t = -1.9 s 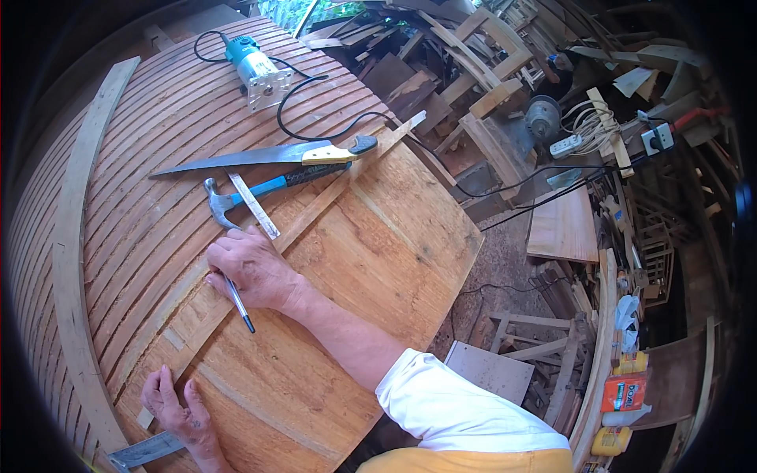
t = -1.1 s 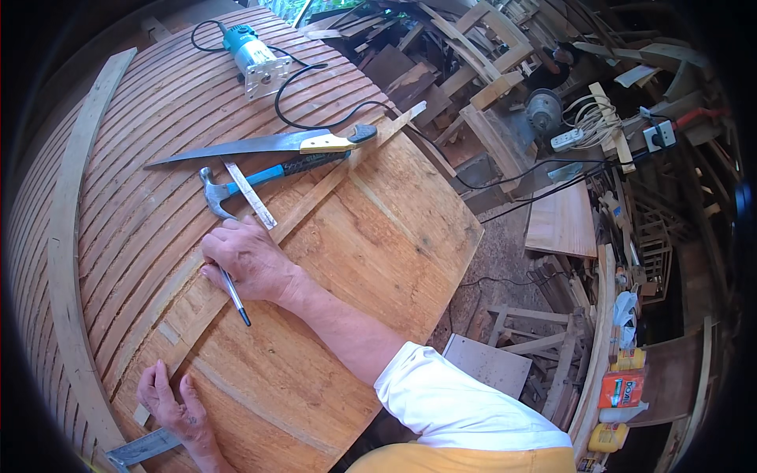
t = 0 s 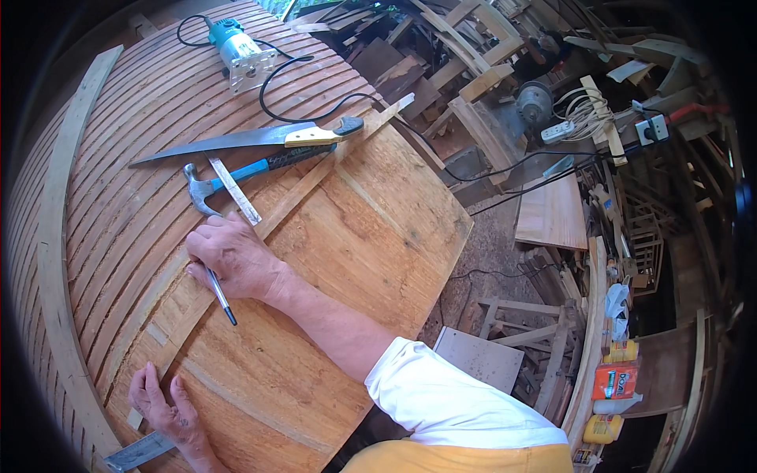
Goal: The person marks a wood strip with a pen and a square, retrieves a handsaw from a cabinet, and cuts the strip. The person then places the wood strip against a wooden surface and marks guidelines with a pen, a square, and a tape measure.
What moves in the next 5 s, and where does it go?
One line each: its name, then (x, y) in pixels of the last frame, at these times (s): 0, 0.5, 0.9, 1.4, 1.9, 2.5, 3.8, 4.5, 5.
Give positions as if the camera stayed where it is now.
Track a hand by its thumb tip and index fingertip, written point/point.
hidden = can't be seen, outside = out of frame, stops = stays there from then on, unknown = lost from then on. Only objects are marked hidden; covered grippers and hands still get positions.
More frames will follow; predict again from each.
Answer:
silver and black pen: (221, 296) (221, 296) (220, 296) (218, 295) (216, 297) (220, 296) (220, 297) (223, 298) (245, 254)
left hand: (169, 383)/(147, 365) (168, 384)/(147, 366) (169, 383)/(147, 364) (167, 381)/(145, 364) (165, 382)/(144, 363) (167, 383)/(146, 365) (167, 384)/(146, 365) (171, 385)/(149, 369) (176, 369)/(156, 355)
right hand: (195, 273)/(204, 259) (195, 271)/(205, 258) (198, 271)/(206, 257) (196, 272)/(205, 259) (194, 274)/(204, 261) (197, 272)/(205, 258) (196, 271)/(205, 259) (195, 272)/(205, 263) (204, 244)/(212, 236)

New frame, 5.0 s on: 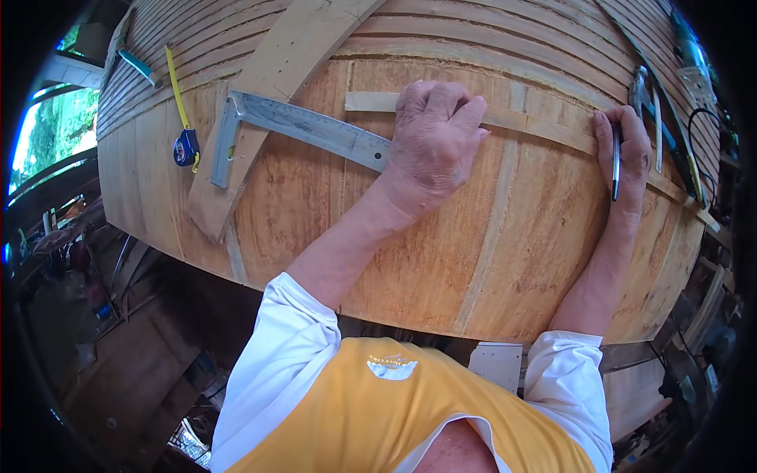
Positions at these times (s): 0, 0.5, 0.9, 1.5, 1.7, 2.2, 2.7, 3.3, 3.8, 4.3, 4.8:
silver and black pen: (616, 163) (639, 175) (642, 174) (638, 180) (636, 186) (611, 174) (611, 170) (613, 168) (622, 179) (610, 162) (624, 167)
left hand: (477, 132)/(487, 104) (487, 127)/(492, 117) (493, 131)/(494, 111) (488, 135)/(491, 115) (488, 135)/(496, 116) (458, 125)/(485, 104) (460, 121)/(484, 102) (462, 123)/(488, 105) (462, 120)/(483, 103) (245, 106)/(228, 94) (161, 154)/(164, 141)
right hand: (601, 115)/(611, 121) (618, 122)/(627, 136) (625, 122)/(633, 138) (623, 126)/(630, 143) (622, 126)/(629, 144) (600, 120)/(613, 131) (598, 119)/(613, 131) (599, 118)/(614, 130) (592, 115)/(589, 113) (583, 113)/(581, 106) (602, 111)/(601, 104)

